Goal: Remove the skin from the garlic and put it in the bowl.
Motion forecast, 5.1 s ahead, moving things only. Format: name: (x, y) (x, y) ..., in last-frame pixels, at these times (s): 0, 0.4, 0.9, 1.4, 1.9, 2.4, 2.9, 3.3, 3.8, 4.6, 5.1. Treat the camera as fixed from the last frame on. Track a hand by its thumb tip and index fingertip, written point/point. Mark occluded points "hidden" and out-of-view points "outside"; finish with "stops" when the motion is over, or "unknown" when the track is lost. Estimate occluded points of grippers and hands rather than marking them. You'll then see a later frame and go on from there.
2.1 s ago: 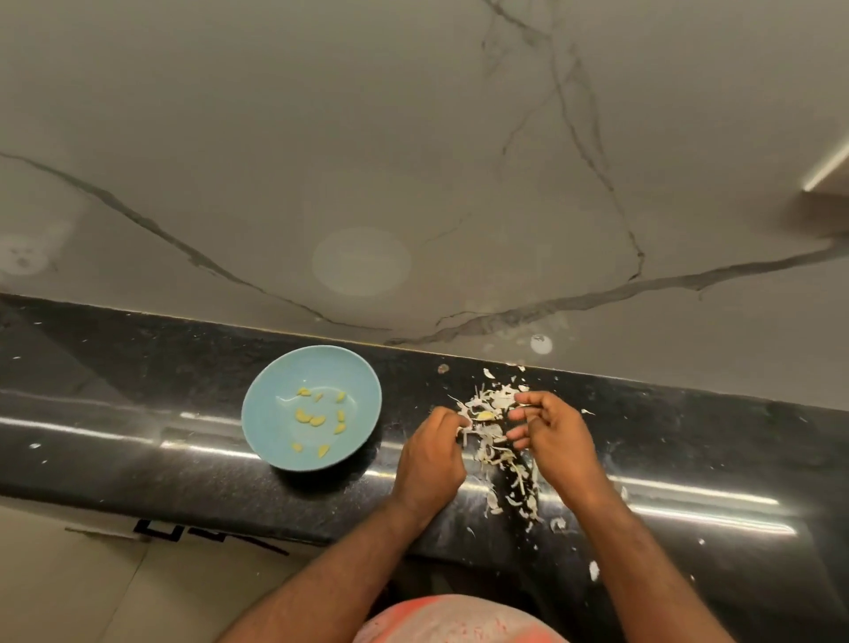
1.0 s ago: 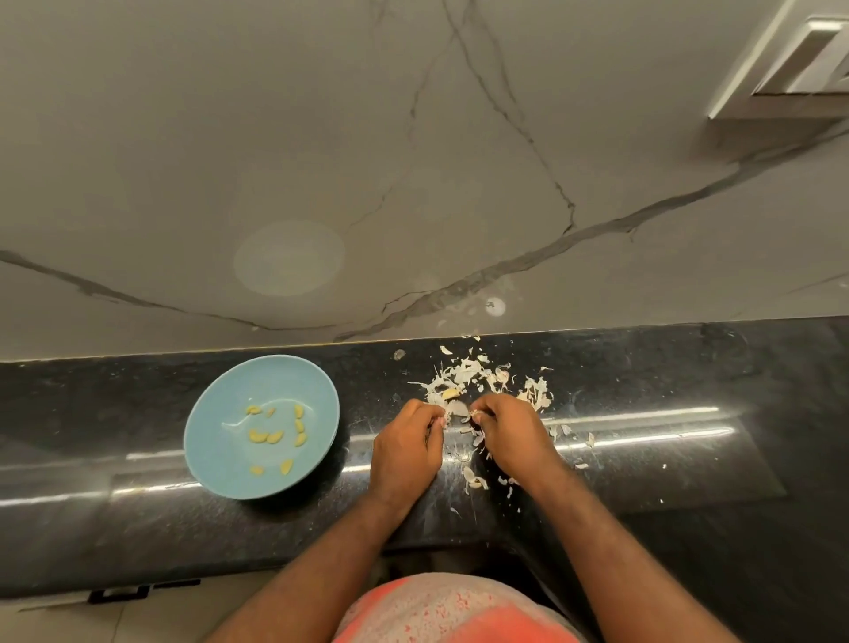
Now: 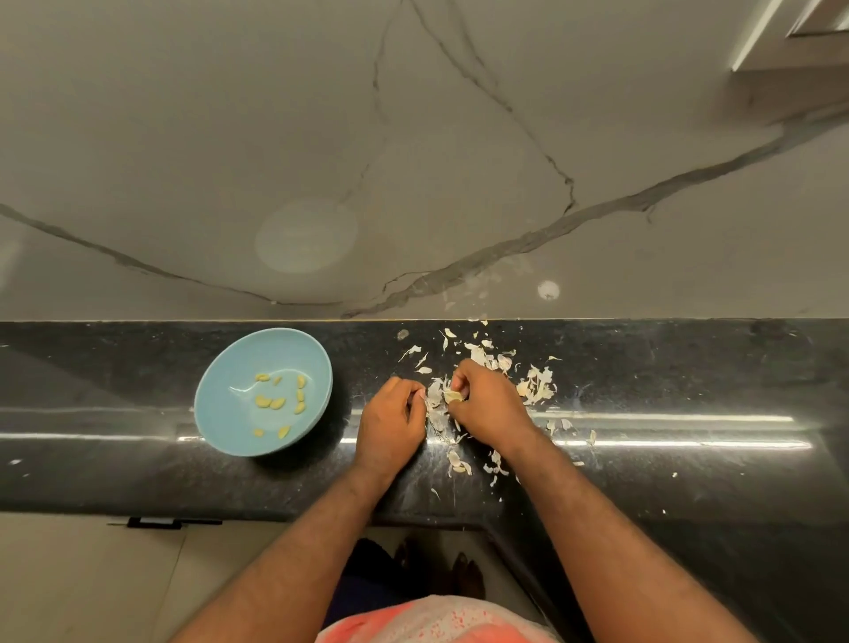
small garlic clove: hidden (477, 370) (479, 357) (476, 363) (434, 383) (449, 395) (475, 364) (490, 338) (477, 332) (469, 330) (426, 339)
yellowish garlic piece: (452, 395) (467, 414) stops
left hand: (418, 393)/(423, 396) (413, 390)/(419, 381) (480, 355)/(479, 349) (474, 363)/(477, 359) (431, 376)/(437, 374) (449, 406)/(454, 388) (474, 379)/(475, 349) (481, 344)/(488, 330) (470, 337)/(478, 329) (453, 325)/(468, 319) (418, 334)/(429, 330)
right hand: (454, 405)/(452, 391) (477, 367)/(470, 377) (480, 360)/(484, 355) (477, 365)/(473, 361) (530, 363)/(522, 362) (497, 401)/(500, 383) (484, 367)/(481, 373) (494, 340)/(483, 345) (477, 328)/(481, 344) (474, 334)/(464, 338) (486, 324)/(468, 349)

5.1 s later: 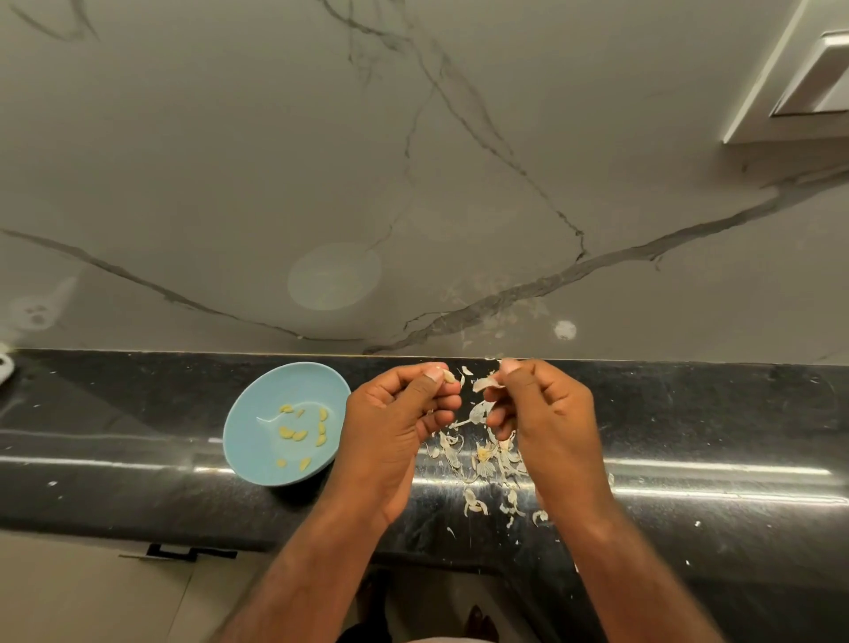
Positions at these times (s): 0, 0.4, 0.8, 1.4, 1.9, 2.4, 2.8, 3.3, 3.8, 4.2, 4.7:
small garlic clove: (447, 377) (451, 387) (468, 388) (477, 387) (456, 324) (421, 323) (431, 319) (444, 323) (455, 342) (448, 342) (450, 327)
left hand: (439, 371)/(450, 368) (443, 383)/(448, 373) (460, 386)/(467, 378) (470, 385)/(481, 379) (450, 321)/(459, 333) (428, 327)/(432, 328) (413, 314)/(428, 318) (422, 329)/(428, 309) (451, 342)/(452, 351) (443, 329)/(442, 365) (443, 311)/(445, 352)
right hand: (503, 363)/(486, 387) (465, 382)/(456, 377) (470, 393)/(469, 388) (480, 392)/(477, 384) (487, 321)/(479, 316) (429, 331)/(424, 315) (437, 324)/(446, 307) (449, 333)/(450, 312) (457, 342)/(452, 348) (453, 343)/(449, 354) (454, 331)/(447, 336)

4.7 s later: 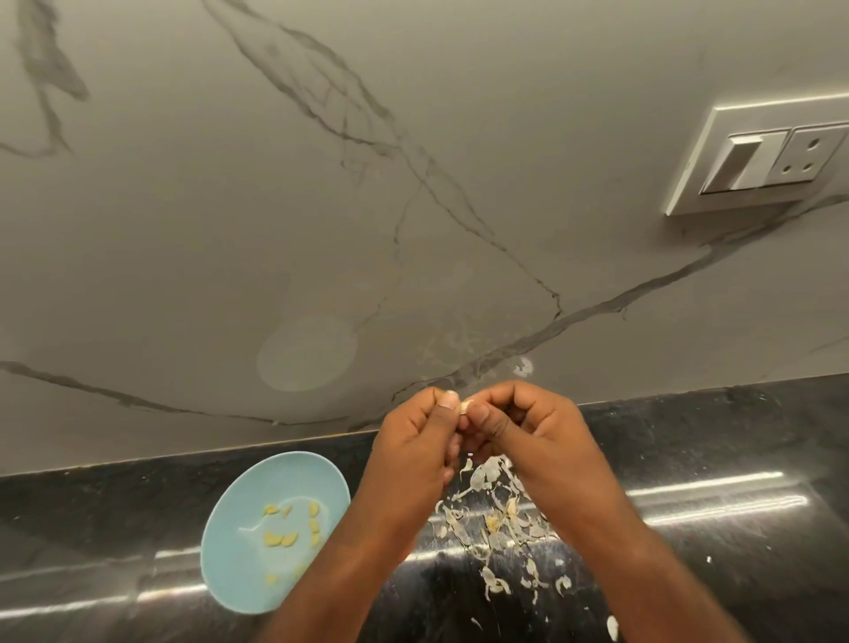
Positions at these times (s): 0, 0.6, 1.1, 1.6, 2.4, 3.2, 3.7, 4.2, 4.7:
small garlic clove: (464, 407) (481, 405) (475, 401) (459, 400) (488, 390) (477, 401) (475, 400) (467, 402) (468, 408)
left hand: (454, 391)/(464, 434) (475, 401)/(474, 437) (467, 395)/(467, 435) (449, 382)/(458, 430) (484, 416)/(497, 399) (476, 388)/(472, 437) (473, 390)/(477, 419) (454, 386)/(467, 438) (427, 404)/(433, 456)
right hand: (469, 411)/(462, 416) (491, 403)/(480, 422) (497, 402)/(489, 419) (498, 392)/(496, 380) (496, 397)/(492, 393) (485, 404)/(478, 402) (477, 408)/(472, 419) (472, 400)/(468, 404) (473, 402)/(468, 411)

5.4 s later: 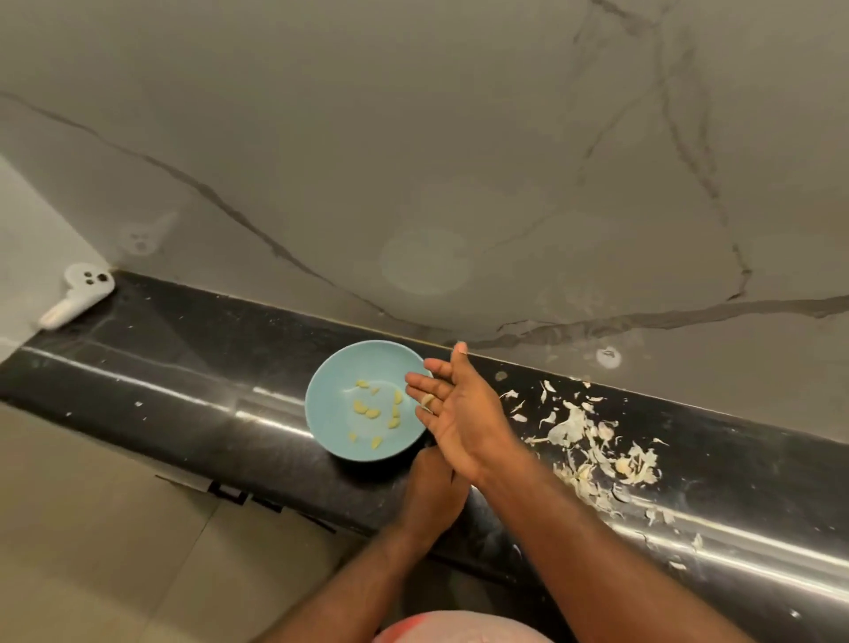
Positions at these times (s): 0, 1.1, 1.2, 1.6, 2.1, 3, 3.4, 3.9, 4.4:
small garlic clove: (427, 400) (359, 441) stops
plump garlic clove: hidden (586, 470) (586, 471) (588, 478) (599, 469) (595, 420) (595, 377) (586, 391) (593, 373)
left hand: (461, 455)/(471, 466) (525, 460)/(525, 469) (525, 462)/(525, 471) (523, 462)/(529, 471) (522, 454)/(519, 480) (587, 413)/(593, 424) (584, 376)/(593, 378) (579, 388)/(590, 379) (580, 366)/(595, 379)
right hand: (455, 343)/(419, 364) (588, 475)/(590, 449) (580, 475)/(580, 454) (579, 476)/(592, 484) (589, 462)/(597, 463) (586, 427)/(600, 420) (619, 427)/(613, 402) (591, 398)/(588, 392) (603, 379)/(597, 367)

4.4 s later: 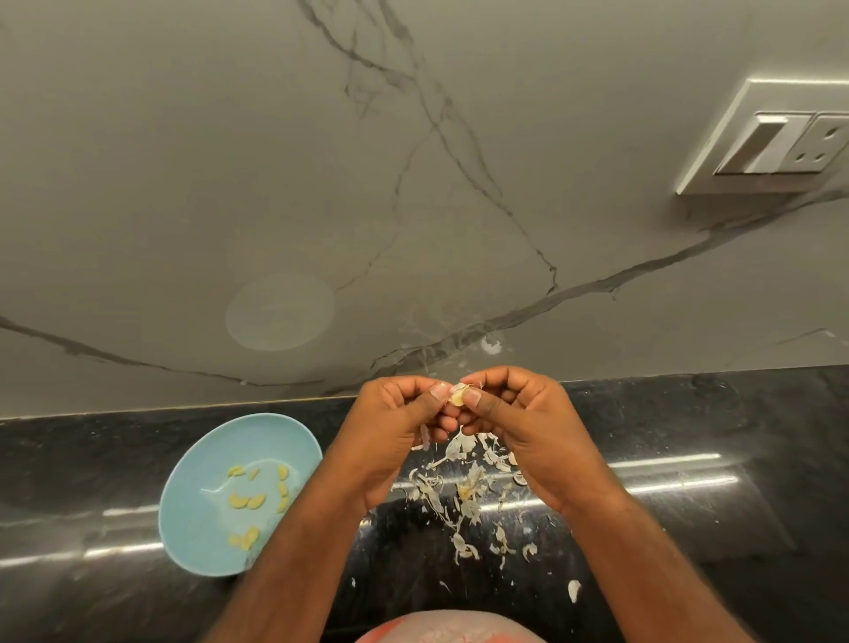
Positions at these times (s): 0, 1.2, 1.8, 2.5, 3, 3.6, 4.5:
plump garlic clove: (458, 394) (471, 390) (456, 393) (484, 372) (469, 386) (458, 387) (467, 410)
left hand: (446, 390)/(462, 397) (457, 380)/(459, 375) (442, 381)/(454, 396) (443, 382)/(452, 396) (460, 384)/(472, 373) (451, 393)/(450, 374) (467, 397)/(460, 436)
right hand: (467, 398)/(460, 386) (475, 398)/(473, 384) (460, 402)/(460, 386) (487, 384)/(480, 374) (476, 393)/(471, 385) (478, 405)/(480, 357) (469, 412)/(472, 420)

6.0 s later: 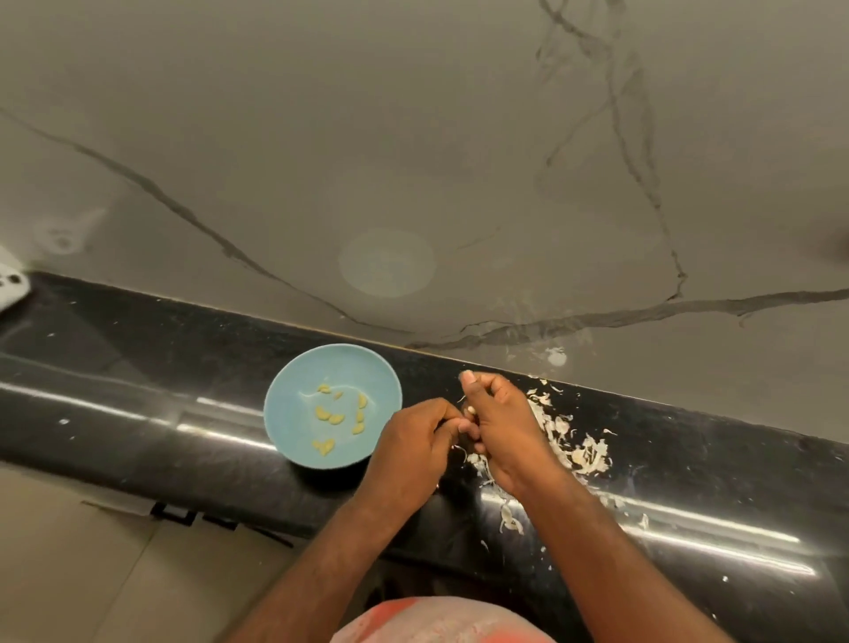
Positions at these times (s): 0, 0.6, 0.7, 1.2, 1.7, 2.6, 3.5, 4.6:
plump garlic clove: (468, 402) (344, 426) (324, 430) stops
whitish unpeeled garlic clove: hidden hidden hidden hidden hidden (575, 456) (556, 436) (577, 370)
left hand: (463, 419)/(468, 429) (390, 436)/(399, 419) (400, 441)/(406, 433) (425, 509)/(426, 505) (508, 480)/(507, 458) (481, 465)/(490, 450) (506, 433)/(501, 444) (567, 369)/(573, 371)
right hand: (465, 372)/(458, 389) (391, 344)/(366, 361) (418, 346)/(394, 357) (543, 487)/(556, 470) (519, 487)/(516, 487) (581, 462)/(576, 446) (553, 444)/(555, 433) (585, 375)/(581, 360)

